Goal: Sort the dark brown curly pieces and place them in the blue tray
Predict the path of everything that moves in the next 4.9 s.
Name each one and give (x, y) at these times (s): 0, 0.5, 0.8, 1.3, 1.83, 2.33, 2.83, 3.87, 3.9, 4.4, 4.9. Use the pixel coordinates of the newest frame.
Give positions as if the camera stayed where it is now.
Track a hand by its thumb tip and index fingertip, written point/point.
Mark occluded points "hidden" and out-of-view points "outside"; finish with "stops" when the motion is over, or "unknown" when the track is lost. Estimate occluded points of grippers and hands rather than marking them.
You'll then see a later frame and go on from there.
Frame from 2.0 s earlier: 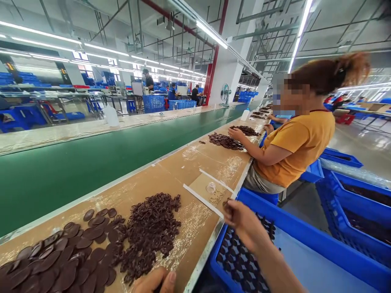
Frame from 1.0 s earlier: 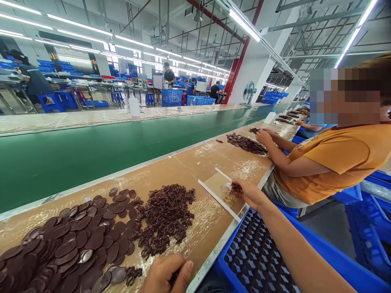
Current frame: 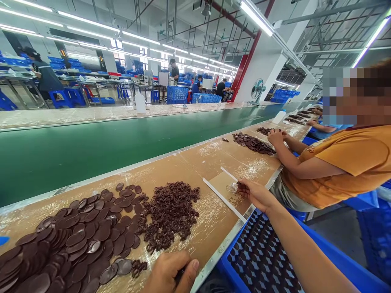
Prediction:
dark brown curly piece: (243, 188) (240, 219) (203, 244) (178, 243) (177, 242) (177, 245) (180, 250) (182, 253) (181, 253) (180, 251) (179, 249)
dark brown flat oval piece: (180, 274) (184, 248) (178, 242) (171, 240) (171, 241) (171, 248) (172, 253) (175, 264) (175, 264) (174, 261) (173, 259)
left hand: (194, 259)/(180, 280) (185, 249)/(186, 226) (181, 239)/(183, 245) (177, 243)/(177, 244) (175, 245)/(177, 242) (173, 248)/(176, 232) (178, 264)/(181, 234) (176, 264)/(180, 247) (176, 263)/(180, 248) (177, 263)/(181, 246) (177, 260)/(180, 240)
right hand: (236, 179)/(239, 182) (242, 217)/(237, 221) (204, 243)/(200, 248) (181, 250)/(177, 248) (176, 246)/(174, 252) (178, 247)/(175, 256) (181, 248)/(179, 260) (183, 250)/(175, 255) (183, 250)/(175, 255) (185, 249)/(181, 263) (184, 247)/(185, 263)

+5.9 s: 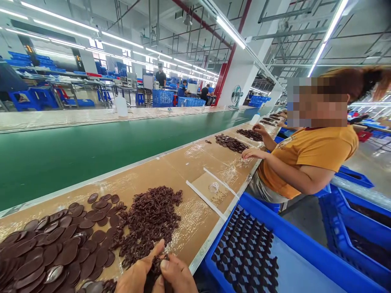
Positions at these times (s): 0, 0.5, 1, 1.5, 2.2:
dark brown curly piece: (161, 261) (164, 263) (167, 264) (165, 256) (165, 252)
dark brown flat oval piece: (153, 272) (156, 273) (158, 274) (154, 269) (157, 261)

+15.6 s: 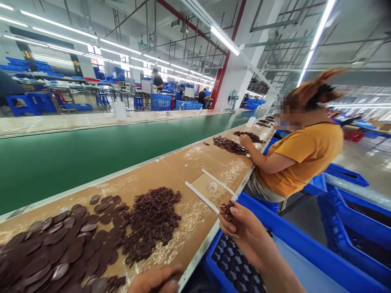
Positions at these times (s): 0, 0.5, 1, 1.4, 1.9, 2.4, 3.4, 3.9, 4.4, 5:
dark brown curly piece: (227, 210) (191, 254) (170, 261) (160, 266) (160, 263) (158, 265) (162, 267) (160, 267) (161, 262) (163, 262)
dark brown flat oval piece: hidden (168, 265) (156, 256) (156, 260) (154, 261) (152, 268) (153, 279) (151, 281) (151, 276) (152, 274)
right hand: (228, 207)/(228, 216) (192, 254)/(191, 255) (165, 264)/(164, 265) (157, 271)/(157, 265) (156, 271)/(155, 265) (159, 265)/(156, 270) (161, 267)/(158, 271) (161, 266)/(156, 267) (160, 264)/(158, 265) (161, 262)/(162, 270)

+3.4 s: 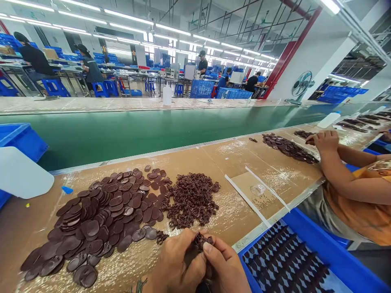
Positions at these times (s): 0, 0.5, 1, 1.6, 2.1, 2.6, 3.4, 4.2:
left hand: (201, 251)/(201, 255) (200, 248)/(200, 255) (200, 246)/(199, 250) (202, 249)/(205, 236) (202, 248)/(205, 238) stops
right hand: (204, 242)/(196, 243) (204, 241)/(195, 239) (204, 239)/(197, 238) (205, 238)/(202, 244) (207, 238)/(207, 230) (206, 238)/(205, 237) stops

